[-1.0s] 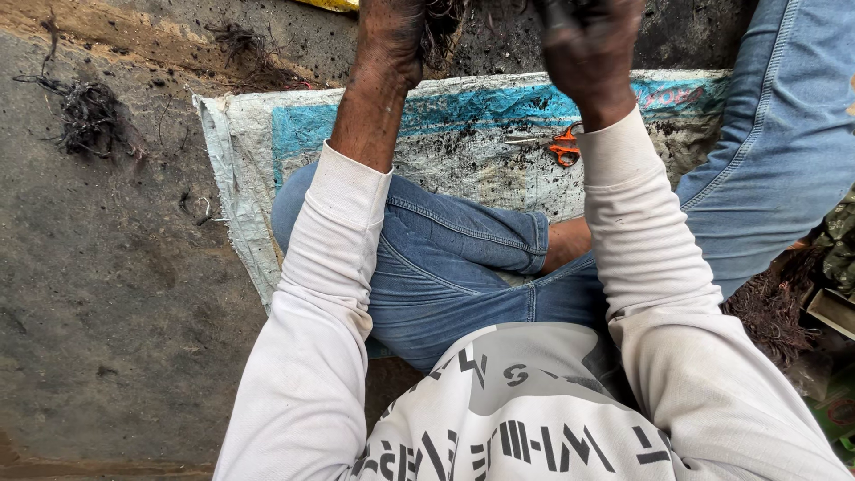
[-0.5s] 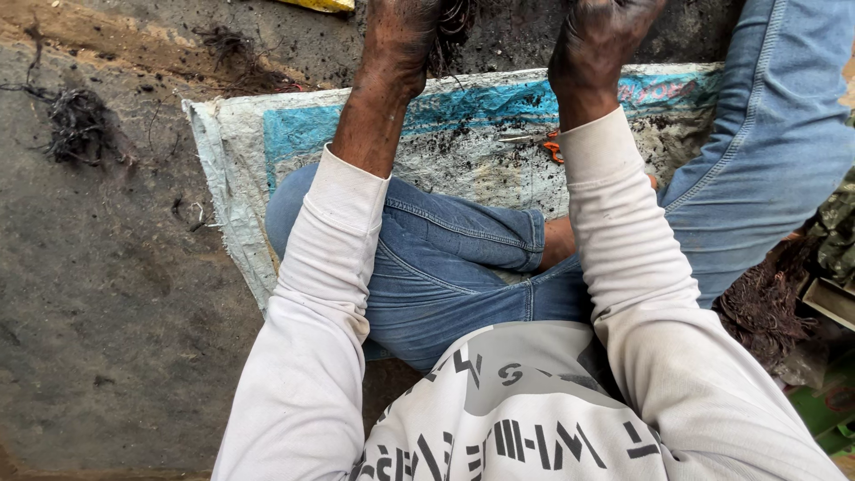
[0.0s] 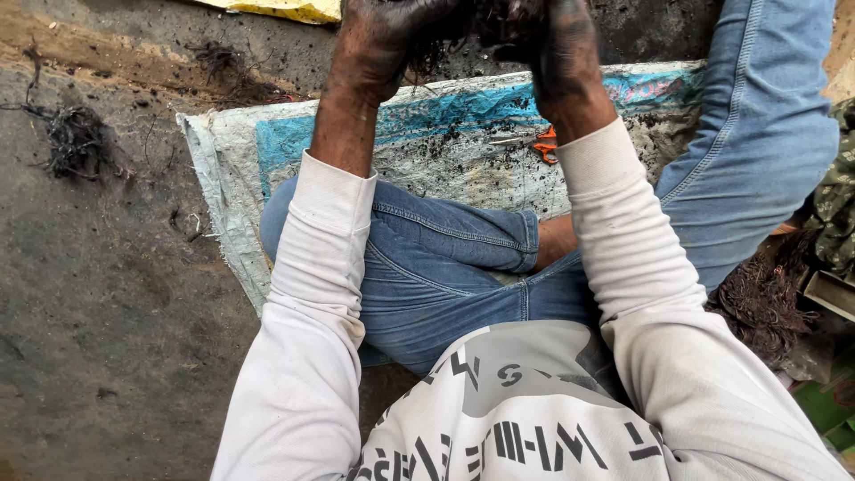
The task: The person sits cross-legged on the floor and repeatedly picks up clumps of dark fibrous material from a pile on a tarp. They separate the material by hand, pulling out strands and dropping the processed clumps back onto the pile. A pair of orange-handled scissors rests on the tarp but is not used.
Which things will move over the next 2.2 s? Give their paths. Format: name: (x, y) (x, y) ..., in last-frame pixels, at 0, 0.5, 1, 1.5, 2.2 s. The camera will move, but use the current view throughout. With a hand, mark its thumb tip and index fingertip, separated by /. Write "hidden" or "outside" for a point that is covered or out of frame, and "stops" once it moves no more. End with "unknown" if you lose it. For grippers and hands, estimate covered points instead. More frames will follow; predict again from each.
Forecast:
clump of dark fibrous roots: (454, 24) (432, 13) (427, 14) (429, 21) (463, 6)
left hand: (434, 19)/(444, 3) outside outside outside (438, 18)/outside

